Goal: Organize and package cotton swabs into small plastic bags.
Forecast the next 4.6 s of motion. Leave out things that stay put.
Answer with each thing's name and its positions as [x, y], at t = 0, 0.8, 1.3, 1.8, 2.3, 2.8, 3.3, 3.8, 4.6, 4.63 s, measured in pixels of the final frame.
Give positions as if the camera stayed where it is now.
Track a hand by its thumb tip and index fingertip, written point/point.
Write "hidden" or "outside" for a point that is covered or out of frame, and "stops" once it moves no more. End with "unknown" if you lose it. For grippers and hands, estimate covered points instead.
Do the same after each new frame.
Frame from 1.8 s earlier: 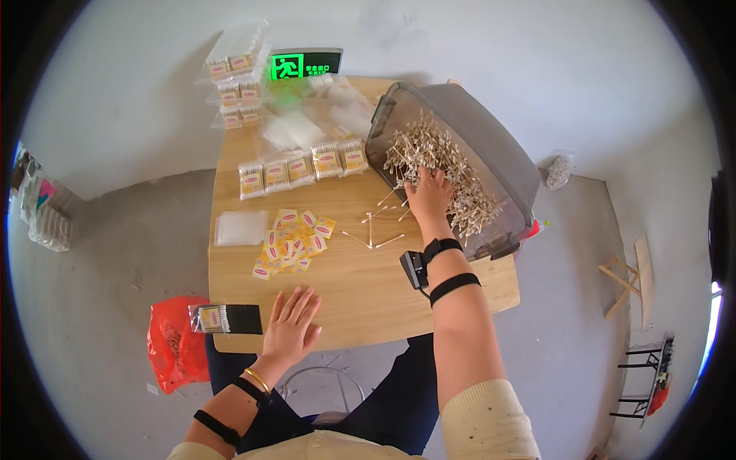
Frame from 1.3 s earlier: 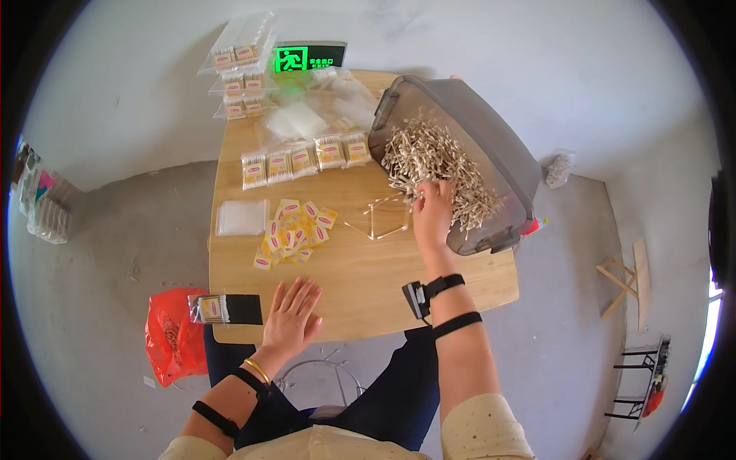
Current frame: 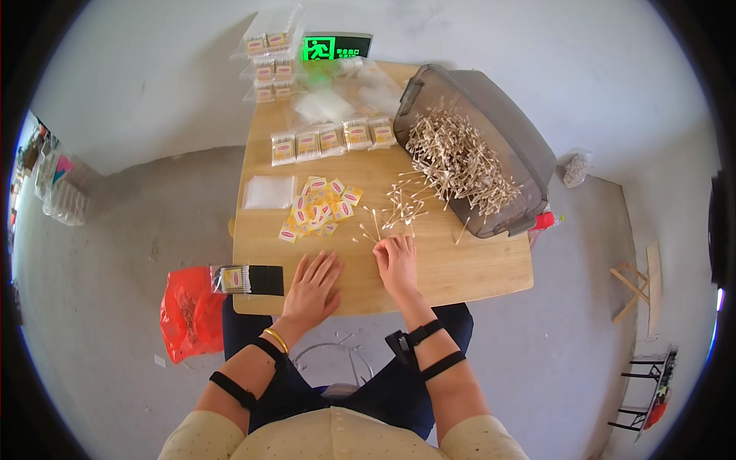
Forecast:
left hand: [339, 294]/[341, 264] [373, 282]/[364, 244] [370, 284]/[364, 248] [370, 284]/[368, 251] stops
right hand: [377, 252]/[381, 247] [384, 250]/[389, 246] [379, 249]/[381, 243] [397, 218]/[396, 214] [386, 240]/[386, 235] [381, 216]/[384, 213] [380, 249]/[384, 245] [408, 224]/[414, 221] [410, 253]/[414, 255] [407, 254]/[412, 255]

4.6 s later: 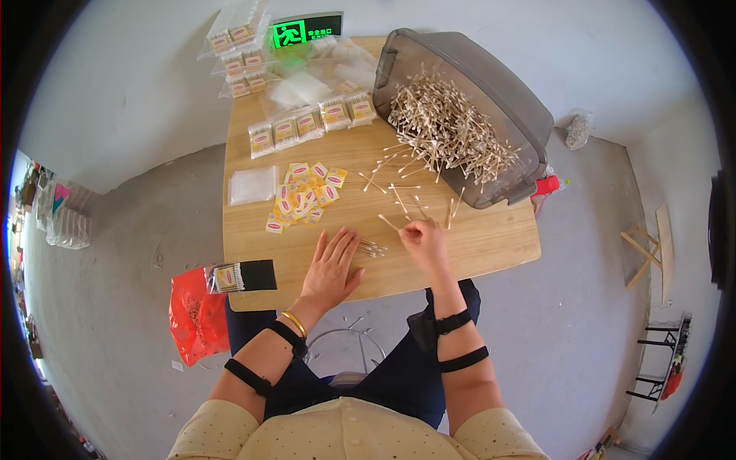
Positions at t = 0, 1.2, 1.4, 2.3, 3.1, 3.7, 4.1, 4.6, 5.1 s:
first bunch of cotton swabs: [369, 248] [370, 248] hidden hidden [372, 242] [364, 239] [360, 230] [365, 243] [360, 245]
right hand: [401, 233]/[406, 234] [404, 206]/[409, 208] [394, 219]/[400, 221] [387, 198]/[390, 197] [402, 243]/[404, 236] [399, 237]/[402, 221] [371, 225]/[376, 204] [416, 229]/[412, 213] [413, 246]/[410, 230]

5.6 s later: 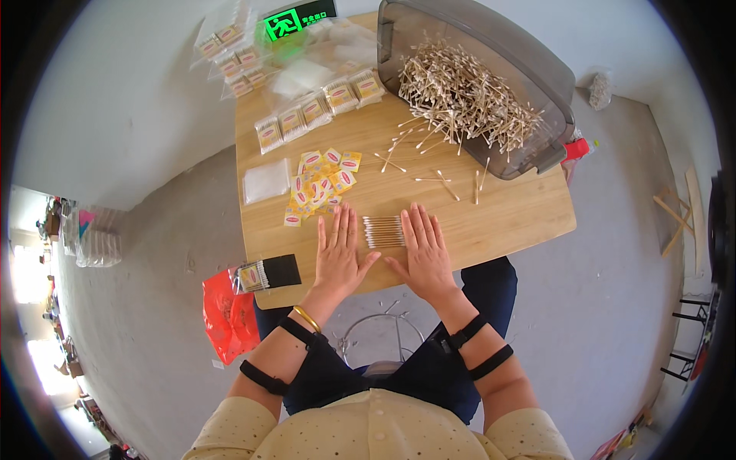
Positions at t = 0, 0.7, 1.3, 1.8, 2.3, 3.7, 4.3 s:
first bunch of cotton swabs: [384, 231] [372, 241] [369, 243] [367, 246] [368, 246] [372, 244] [358, 247]
left hand: [381, 253]/[349, 211] [377, 261]/[353, 223] [375, 269]/[362, 239] [378, 266]/[362, 235] [379, 263]/[362, 232] [381, 252]/[363, 221] [367, 255]/[349, 222]
right hand: [389, 256]/[407, 211] [376, 254]/[392, 209] unknown

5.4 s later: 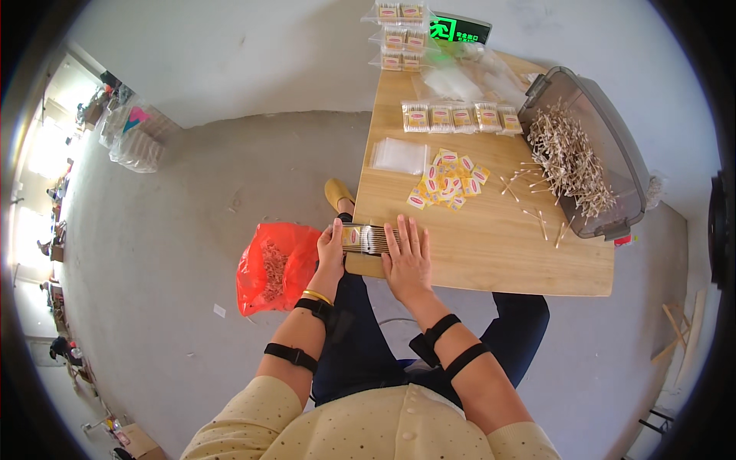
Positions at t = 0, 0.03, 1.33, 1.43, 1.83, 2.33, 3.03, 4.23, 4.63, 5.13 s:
first bunch of cotton swabs: [381, 239] [378, 239] [353, 238] [345, 236] stops
second bunch of cotton swabs: hidden hidden hidden hidden hidden hidden [513, 228] [493, 246] [494, 253] [497, 254]
left hand: [334, 217]/[343, 226] [334, 218]/[343, 226] [333, 215]/[331, 230] [314, 211]/[317, 220] [465, 424]/[479, 421] outside [470, 302]/[481, 279] [488, 282]/[494, 245] stops
right hand: [383, 255]/[388, 223] [380, 255]/[386, 223] [348, 261]/[375, 223] [352, 258]/[373, 221] [489, 244]/[501, 224] [535, 253]/[547, 241] [515, 242]/[519, 243] [493, 187]/[504, 188] [501, 239]/[503, 234] [502, 194]/[505, 190]

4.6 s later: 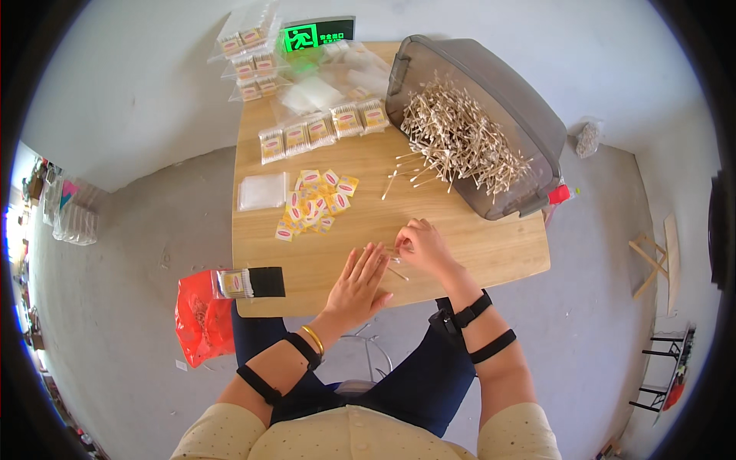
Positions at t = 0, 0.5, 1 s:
right hand: [400, 245]/[401, 239] [390, 197]/[393, 192] [398, 195]/[402, 189]

